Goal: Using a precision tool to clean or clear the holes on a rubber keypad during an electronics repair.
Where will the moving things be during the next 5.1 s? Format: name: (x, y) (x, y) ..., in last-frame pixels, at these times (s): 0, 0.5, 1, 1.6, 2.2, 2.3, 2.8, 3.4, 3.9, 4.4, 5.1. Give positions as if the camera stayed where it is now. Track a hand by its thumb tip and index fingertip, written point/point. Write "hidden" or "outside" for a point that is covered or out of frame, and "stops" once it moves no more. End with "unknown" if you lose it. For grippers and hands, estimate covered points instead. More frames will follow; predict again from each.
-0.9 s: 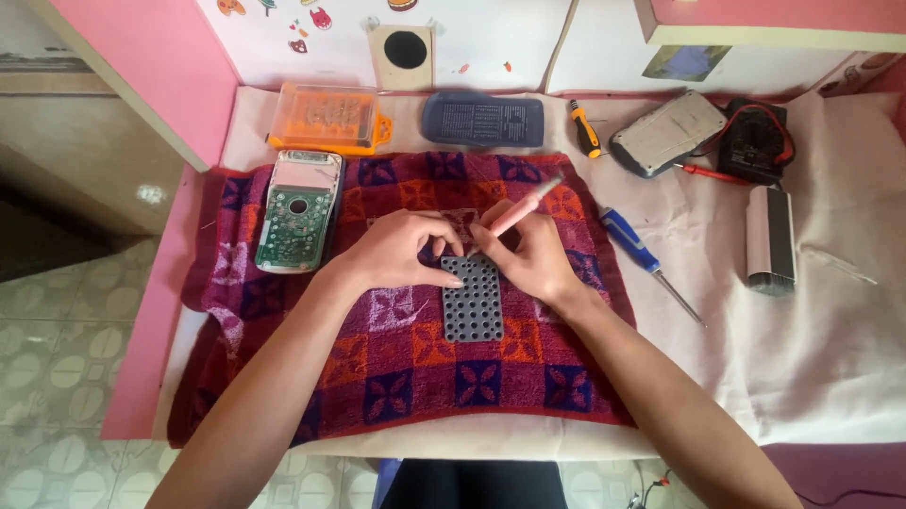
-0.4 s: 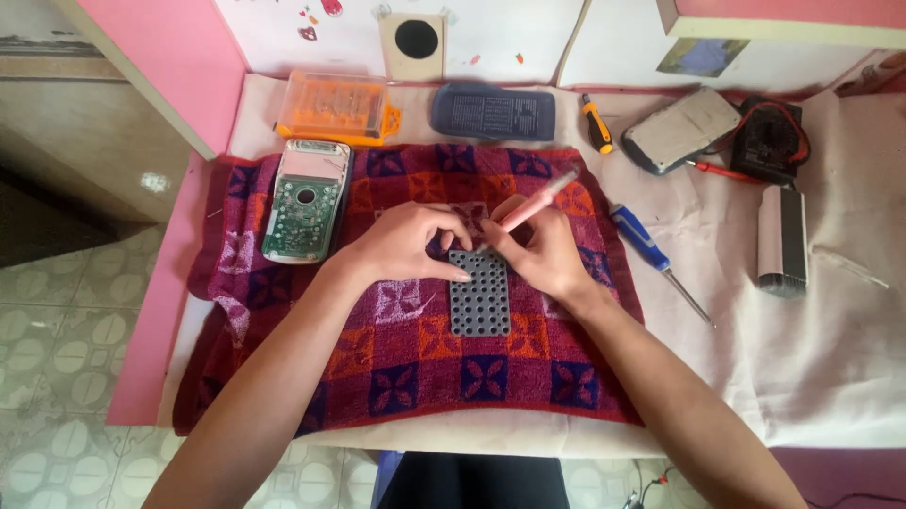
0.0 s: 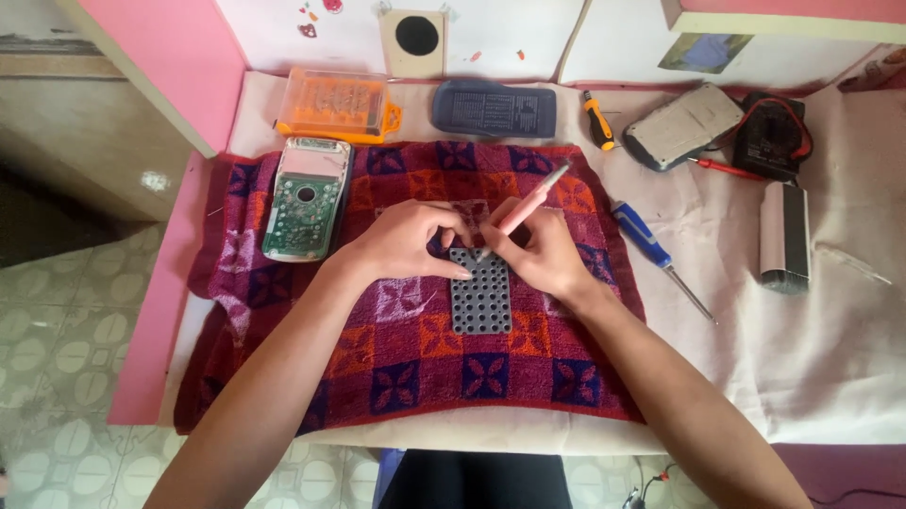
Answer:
pink pen-shaped precision tool: (522, 211) (525, 209) (531, 207) (531, 211) (534, 210) (536, 208) (550, 197) (555, 205) (553, 202) (551, 201) (542, 201)
right hand: (479, 227)/(482, 231) (484, 222)/(487, 226) (489, 220)/(493, 223) (489, 227)/(492, 230) (486, 226)/(492, 231) (490, 223)/(495, 228) (506, 206)/(505, 212) (507, 215)/(506, 220) (508, 207)/(508, 212) (510, 206)/(507, 211) (503, 212)/(502, 215)

